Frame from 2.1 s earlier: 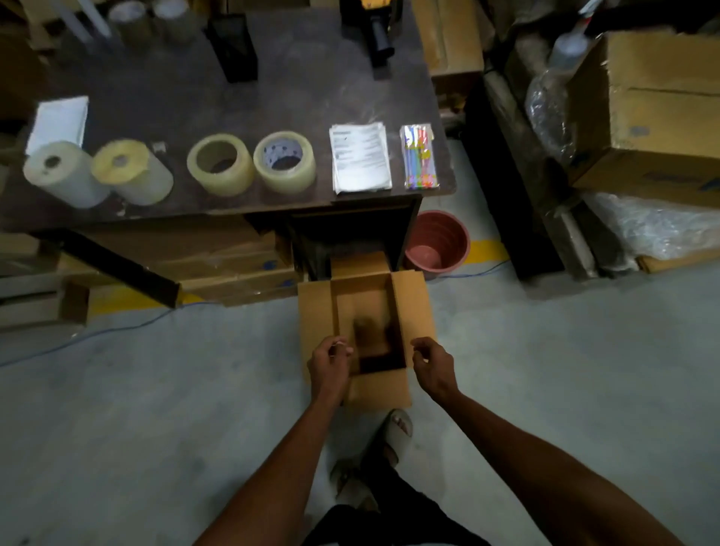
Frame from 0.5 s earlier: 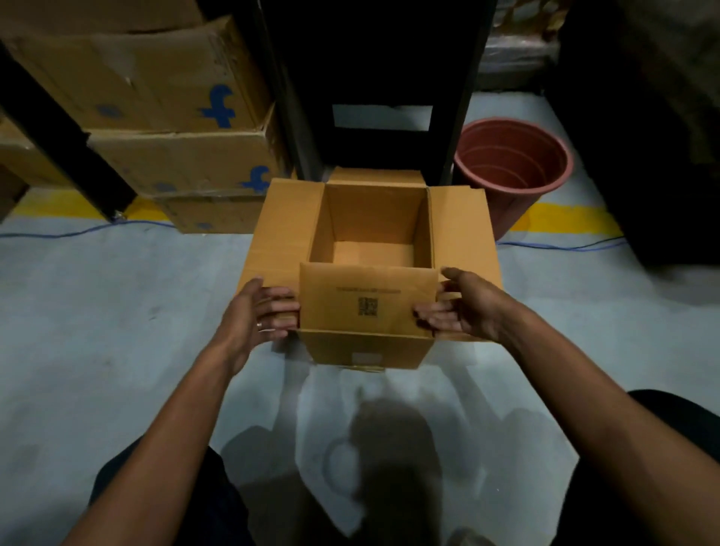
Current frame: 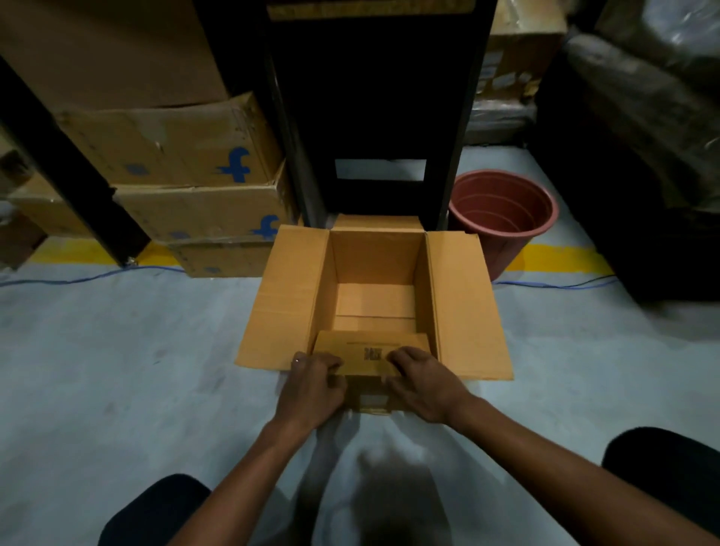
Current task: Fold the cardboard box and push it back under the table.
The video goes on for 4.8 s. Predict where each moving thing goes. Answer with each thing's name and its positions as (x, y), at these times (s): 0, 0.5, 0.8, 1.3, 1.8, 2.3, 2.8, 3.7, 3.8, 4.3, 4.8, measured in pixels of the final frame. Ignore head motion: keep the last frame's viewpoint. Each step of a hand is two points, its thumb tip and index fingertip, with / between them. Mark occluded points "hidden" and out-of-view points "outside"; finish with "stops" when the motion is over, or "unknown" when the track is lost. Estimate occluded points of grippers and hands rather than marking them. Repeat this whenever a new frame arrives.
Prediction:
small brown cardboard box: (374, 313) (365, 325) (362, 322) (364, 315) (368, 331) (372, 342) (371, 342) (373, 344) (372, 343) (370, 344) (360, 274)
left hand: (343, 378)/(342, 361) (332, 293)/(324, 277) (307, 296)/(306, 271) (300, 290)/(302, 270) (308, 311)/(302, 283) (295, 301)/(289, 284) (257, 280)/(229, 270) (357, 330)/(349, 302) (356, 337)/(341, 307) (358, 338)/(332, 312) (347, 270)/(329, 239)
right hand: (384, 377)/(388, 366) (377, 278)/(386, 293) (363, 248)/(377, 232) (369, 229)/(398, 211) (384, 217)/(399, 226) (391, 255)/(392, 266) (419, 266)/(428, 255) (382, 298)/(391, 257) (376, 325)/(377, 291) (381, 341)/(399, 302) (375, 274)/(399, 230)

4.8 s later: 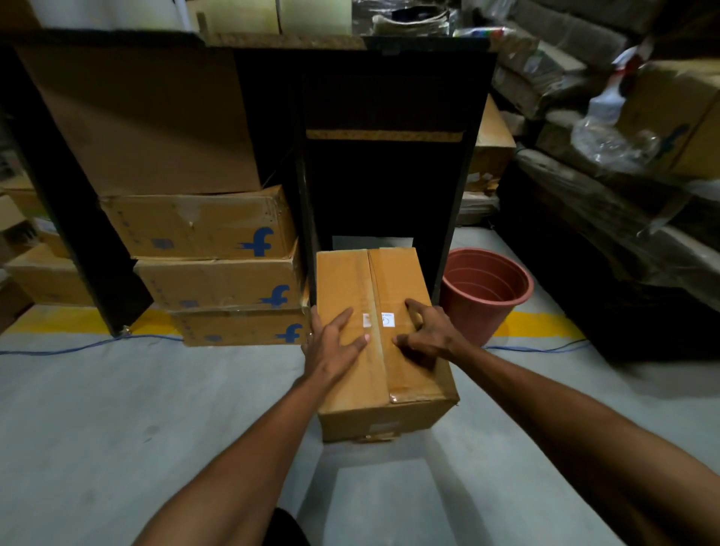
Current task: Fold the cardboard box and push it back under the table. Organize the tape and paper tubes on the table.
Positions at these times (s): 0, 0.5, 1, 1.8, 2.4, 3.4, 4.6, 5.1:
small brown cardboard box: (379, 340) (382, 314) (382, 310) (381, 284) (382, 260) (382, 260) hidden hidden
left hand: (368, 336)/(349, 308) (372, 316)/(362, 295) (378, 360)/(372, 307) (361, 291)/(373, 262) (374, 288)/(373, 264) outside outside outside
right hand: (394, 340)/(411, 300) (388, 323)/(403, 291) (401, 360)/(390, 315) (407, 284)/(397, 265) (399, 289)/(394, 259) outside outside outside

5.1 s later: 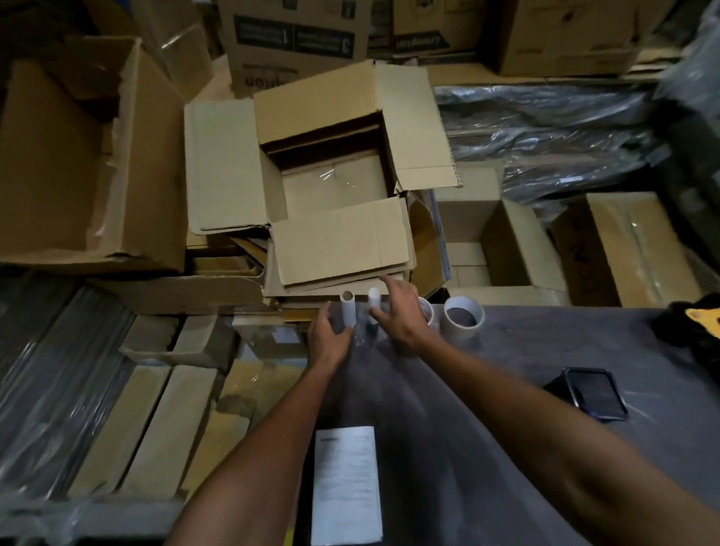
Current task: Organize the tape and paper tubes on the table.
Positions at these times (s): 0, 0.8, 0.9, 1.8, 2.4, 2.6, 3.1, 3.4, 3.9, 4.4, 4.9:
paper tube with brown inside: (348, 308) (423, 429) (443, 458) (460, 515) (463, 524) stops
white paper tube: (375, 305) (457, 443) (472, 474) (487, 523) stops
thin brown tape roll with printed core: (423, 312) (423, 312) (423, 312) (423, 312) (423, 312) (413, 316) (425, 331) (439, 396) (455, 471) stops
thin brown tape roll with plain core: (462, 317) (462, 317) (462, 317) (462, 317) (462, 317) (460, 317) (459, 335) (477, 402) (497, 473) (504, 479) (508, 480)
left hand: (352, 326)/(330, 301) (431, 449)/(427, 419) (449, 478)/(447, 447) outside/(451, 485) (419, 361)/(400, 327) (426, 333)/(395, 293) (439, 349)/(422, 306) (454, 425)/(442, 374) (452, 501)/(454, 436) (429, 531)/(419, 449) outside
right hand: (372, 310)/(381, 279) (464, 461)/(462, 450) (480, 494)/(478, 482) outside/(486, 486) (468, 345)/(475, 329) (454, 327)/(478, 300) (456, 352)/(474, 313) (480, 432)/(490, 379) (515, 518)/(513, 442) outside/(543, 469) outside

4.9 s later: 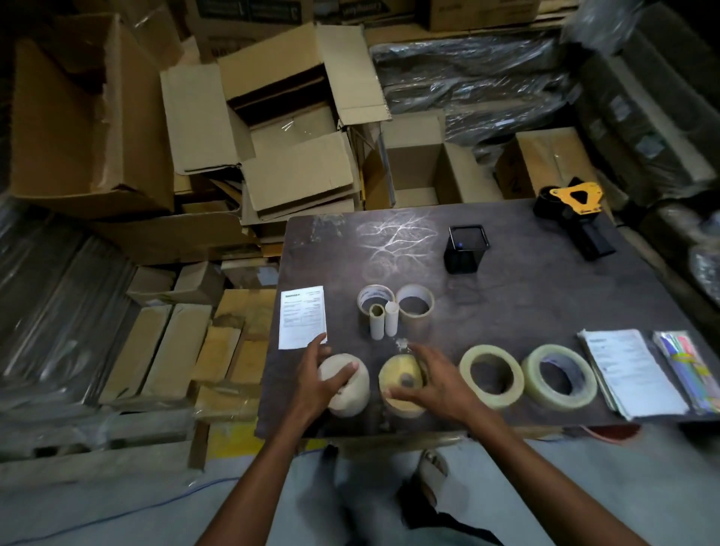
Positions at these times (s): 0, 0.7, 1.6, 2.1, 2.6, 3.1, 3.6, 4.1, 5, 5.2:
white label roll: (344, 384) (347, 379) (313, 263) (308, 229) (310, 219) stops
yellow label roll: (404, 384) (408, 380) (374, 247) (365, 215) (355, 212) (357, 219) stops
left hand: (357, 369)/(329, 338) (362, 417)/(324, 362) (331, 283)/(294, 244) (323, 232)/(292, 211) (320, 221)/(298, 203) unknown
right hand: (389, 395)/(407, 345) (378, 421)/(413, 367) (354, 277)/(376, 215) (348, 224)/(365, 182) (336, 213)/(356, 185) (341, 224)/(360, 196) (342, 226)/(363, 195) (375, 229)/(381, 219) (550, 403)/(555, 353) (554, 414)/(562, 353)

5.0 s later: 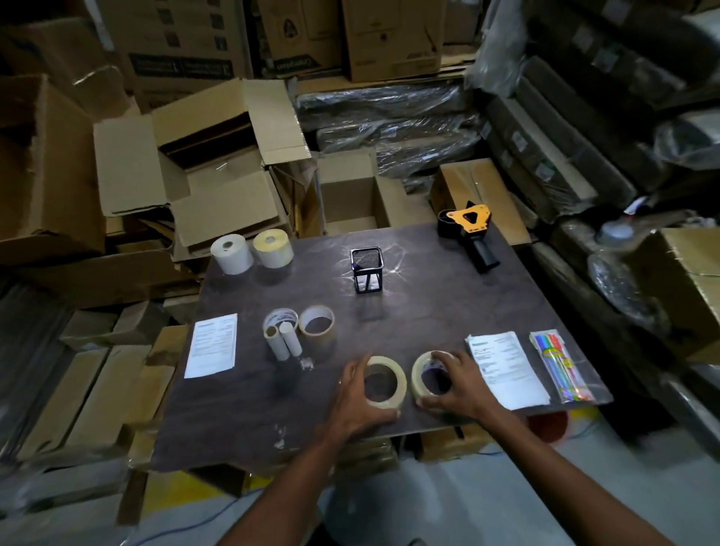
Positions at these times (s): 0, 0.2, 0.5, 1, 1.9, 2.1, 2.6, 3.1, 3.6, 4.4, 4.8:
yellowish tape roll with brown core: (382, 383) (384, 382) (384, 376) (342, 265) (325, 234) (326, 237) (326, 241) stops
clear tape roll with white printed core: (434, 378) (434, 379) (433, 374) (409, 275) (369, 229) (366, 232) (366, 238) stops
stack of printed paper slips: (507, 369) (507, 369) (507, 369) (507, 369) (507, 369) (507, 369) (507, 369) (507, 369) (507, 369) (507, 369) (491, 370)
left hand: (398, 414)/(370, 357) (401, 416)/(365, 357) (399, 407)/(368, 352) (359, 290)/(325, 247) (340, 240)/(308, 224) (340, 243)/(311, 227) (340, 245)/(308, 228) (332, 262)/(300, 244) (326, 274)/(330, 267) (472, 398)/(471, 371) (507, 400)/(492, 367)
right hand: (420, 404)/(433, 357) (425, 414)/(436, 357) (423, 401)/(435, 347) (399, 301)/(413, 254) (363, 237)/(369, 210) (361, 242)/(366, 216) (362, 249)/(366, 220) (376, 250)/(388, 219) (403, 258)/(404, 247) (509, 363)/(506, 352) (521, 379)/(524, 357)

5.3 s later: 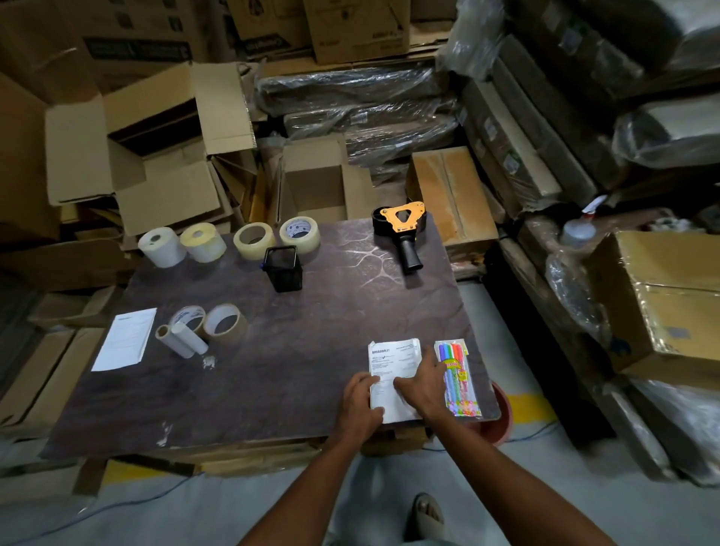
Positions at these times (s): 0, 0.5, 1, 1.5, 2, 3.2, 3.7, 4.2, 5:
stack of printed paper slips: (395, 379) (393, 376) (377, 357) (360, 353) (360, 349) (357, 360) (370, 332) (364, 350) (308, 363)
left hand: (383, 418)/(377, 387) (383, 416)/(376, 379) (367, 377)/(325, 331) (343, 353)/(339, 343) (334, 344)/(331, 337) (342, 358)/(313, 327) (348, 358)/(357, 344) (347, 376)/(352, 366) (277, 378)/(278, 365)
right hand: (396, 383)/(420, 354) (398, 380)/(419, 339) (390, 361)/(380, 333) (367, 336)/(376, 326) (372, 339)/(379, 320) (377, 374)/(366, 347) (378, 370)/(361, 360) (371, 373)/(368, 366) (321, 368)/(315, 351)

